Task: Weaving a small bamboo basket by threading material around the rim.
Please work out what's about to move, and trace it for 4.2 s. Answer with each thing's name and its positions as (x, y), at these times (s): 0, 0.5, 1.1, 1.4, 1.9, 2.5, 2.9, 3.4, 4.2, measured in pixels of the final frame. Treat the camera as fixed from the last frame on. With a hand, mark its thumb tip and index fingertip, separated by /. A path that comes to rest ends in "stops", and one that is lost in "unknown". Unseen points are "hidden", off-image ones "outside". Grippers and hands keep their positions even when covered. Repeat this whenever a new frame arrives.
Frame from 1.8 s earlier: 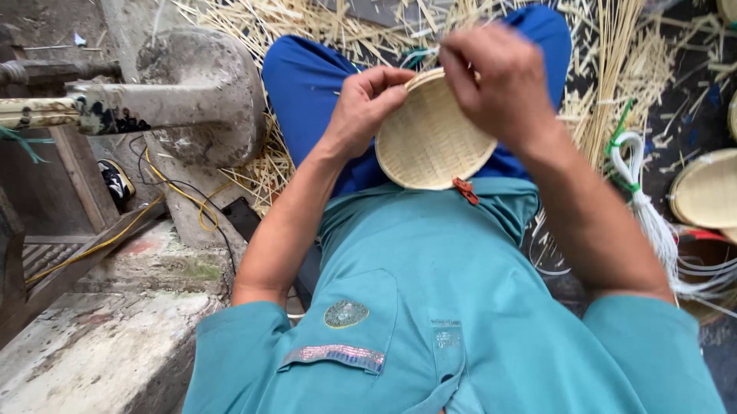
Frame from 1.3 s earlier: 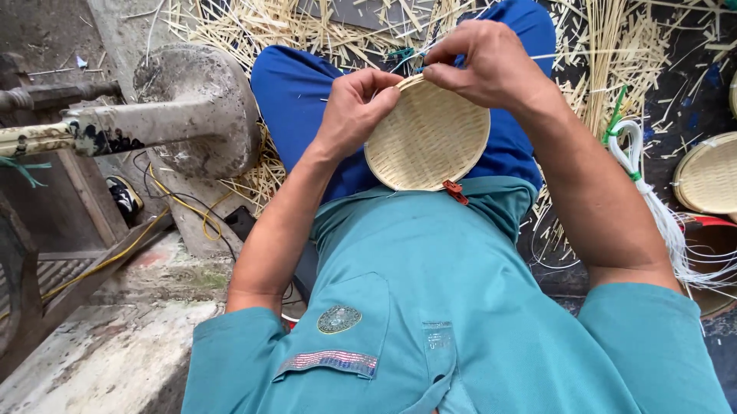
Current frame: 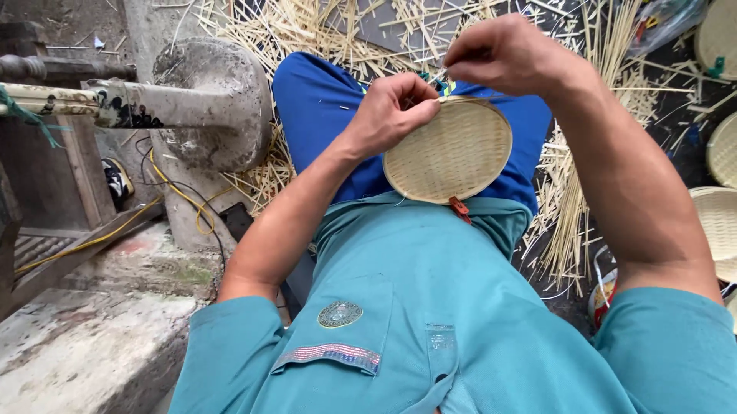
small round woven bamboo basket: (448, 149) (435, 161) (447, 156) (448, 156) (453, 157) stops
small red spring clip: (461, 209) (443, 209) (455, 210) (457, 212) (461, 212) stops
left hand: (438, 106)/(433, 106) (414, 132)/(401, 111) (433, 128)/(435, 118) (433, 127)/(435, 118) (438, 125)/(439, 116) (437, 127)/(438, 114) (436, 128)/(438, 113) (435, 125)/(434, 111) (433, 124)/(433, 110)
right hand: (459, 80)/(447, 64) (696, 216)/(682, 230) outside outside (456, 46)/(455, 50) (452, 42)/(457, 47) (447, 48)/(450, 53) (441, 60)/(445, 59) (434, 68)/(442, 65)

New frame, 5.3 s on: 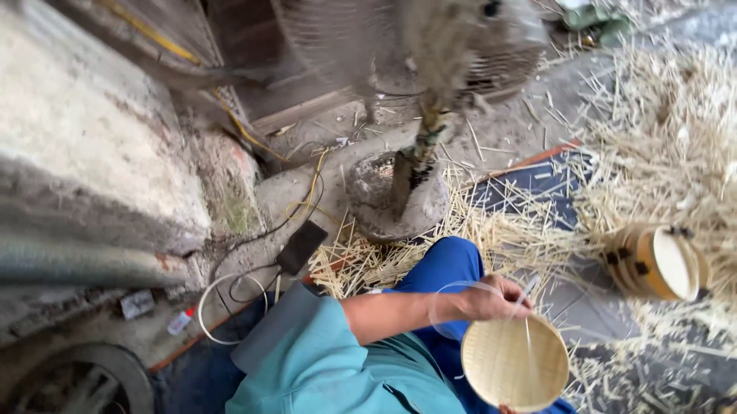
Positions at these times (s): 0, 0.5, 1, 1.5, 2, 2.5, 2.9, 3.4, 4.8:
small round woven bamboo basket: (515, 362) (495, 313) (519, 372) (509, 372) (514, 372) (495, 344) (484, 318) (492, 352) (491, 346)
long white plastic cord: (495, 290) (512, 309) outside (575, 401) (552, 383) outside outside (574, 352) (518, 334)
small red spring clip: (506, 409) (505, 370) (493, 396) (485, 393) (493, 394) (483, 391) (468, 371) (461, 377) (467, 375)
left hand: (527, 316)/(530, 311) (494, 271)/(496, 268) (541, 355)/(551, 347) (528, 356)/(540, 350) (525, 354)/(534, 351) (517, 318)/(521, 316) (506, 284)/(505, 283) (528, 338)/(530, 316) (514, 319)/(515, 318)

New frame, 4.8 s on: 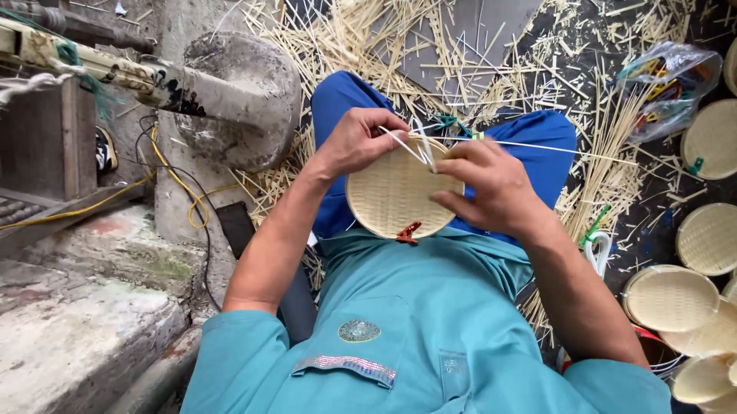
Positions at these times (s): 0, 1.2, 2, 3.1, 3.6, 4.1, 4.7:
small round woven bamboo basket: (404, 187) (406, 192) (404, 191) (411, 183) (403, 177) (408, 166) (412, 171)
long white plastic cord: (415, 152) (392, 179) (392, 183) (412, 154) (404, 125) (411, 139) (438, 101)
small red spring clip: (408, 233) (411, 234) (408, 232) (419, 216) hidden hidden hidden
left hand: (405, 137)/(408, 131) (405, 145)/(406, 141) (406, 144)/(405, 142) (400, 141)/(409, 126) (399, 129)/(402, 121) (401, 126)/(405, 116) (413, 125)/(417, 116)
right hand: (437, 182)/(441, 168) (433, 146)/(437, 137) (423, 146)/(434, 147) (415, 109)/(416, 114) (403, 138)/(401, 134) (449, 154)/(442, 147) (421, 128)/(421, 127)

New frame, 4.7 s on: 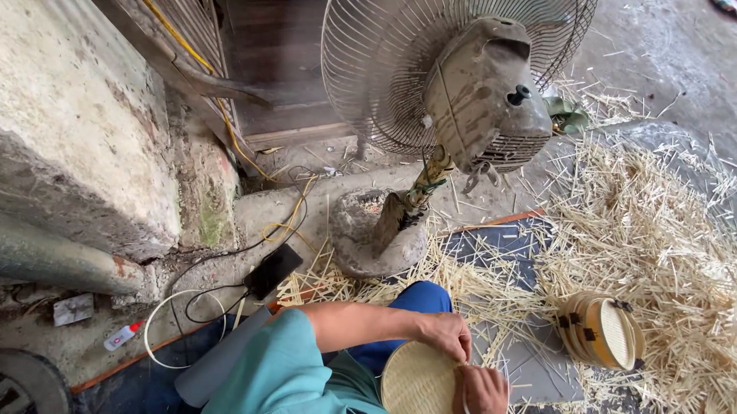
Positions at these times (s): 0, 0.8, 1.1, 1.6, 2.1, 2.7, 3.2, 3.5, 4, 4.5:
small round woven bamboo basket: (424, 382) (447, 409) (478, 409) (516, 401) (504, 402) (503, 412) (485, 389) (513, 384) (489, 391) (469, 408)
long white plastic cord: (487, 370) (554, 378) outside outside outside outside outside (539, 413) (489, 324) outside
small red spring clip: hidden outside hidden hidden hidden hidden (461, 374) stops
left hand: (457, 361)/(462, 360) (462, 378)/(461, 359) outside/(490, 413) outside (490, 400)/(491, 392) (478, 405)/(479, 398) (472, 403)/(485, 399) (499, 374)/(515, 365) (467, 342)/(480, 331) (488, 366)/(482, 370)
right hand: (460, 368)/(463, 368) (494, 407)/outside outside outside outside outside outside outside outside outside/(497, 399)

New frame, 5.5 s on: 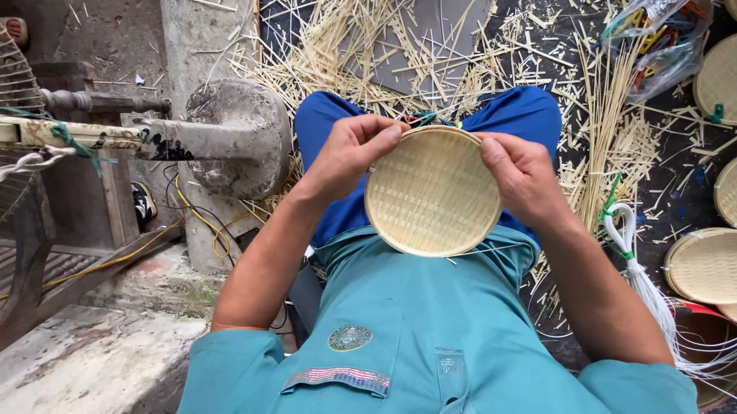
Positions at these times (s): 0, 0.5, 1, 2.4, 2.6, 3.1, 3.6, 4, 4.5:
left hand: (398, 137)/(409, 134) (402, 154)/(420, 141) (401, 146)/(411, 139) (393, 155)/(404, 132) (401, 153)/(405, 132) (405, 138)/(396, 138) (343, 100)/(346, 102) (391, 142)/(405, 135) (410, 142)/(417, 137)
right hand: (482, 144)/(464, 140) (460, 124)/(478, 113) (448, 137)/(448, 129) (449, 149)/(433, 124) (448, 149)/(433, 124) (450, 153)/(431, 127) (454, 145)/(441, 127) (454, 147)/(437, 126) (443, 156)/(425, 137)

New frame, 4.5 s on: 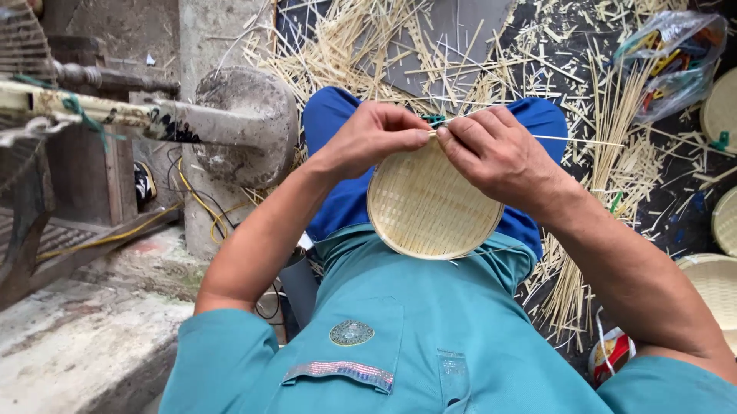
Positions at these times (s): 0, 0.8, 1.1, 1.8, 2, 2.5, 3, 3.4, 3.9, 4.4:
small round woven bamboo basket: (435, 197) (432, 197) (433, 198) (434, 199) (435, 200) (438, 197) (435, 192) (424, 177) (422, 175) (413, 167)
long white plastic cord: (489, 251) (479, 254) (491, 253) (491, 255) (485, 257) (487, 256) (507, 144) (509, 142) (432, 118) (424, 179)
left hand: (423, 137)/(430, 132) (425, 137)/(436, 137) (424, 145)/(431, 132) (424, 138)/(428, 128) (431, 137)/(436, 140) (437, 136)/(438, 139) (435, 138)/(439, 134) (426, 130)/(433, 120) (418, 139)/(412, 128) (415, 139)/(414, 140)
right hand: (456, 153)/(439, 132) (455, 134)/(454, 132) (455, 132)/(444, 129) (453, 134)/(445, 130) (454, 135)/(447, 131) (462, 127)/(454, 123) (466, 117)/(459, 102) (515, 94)/(510, 75) unknown

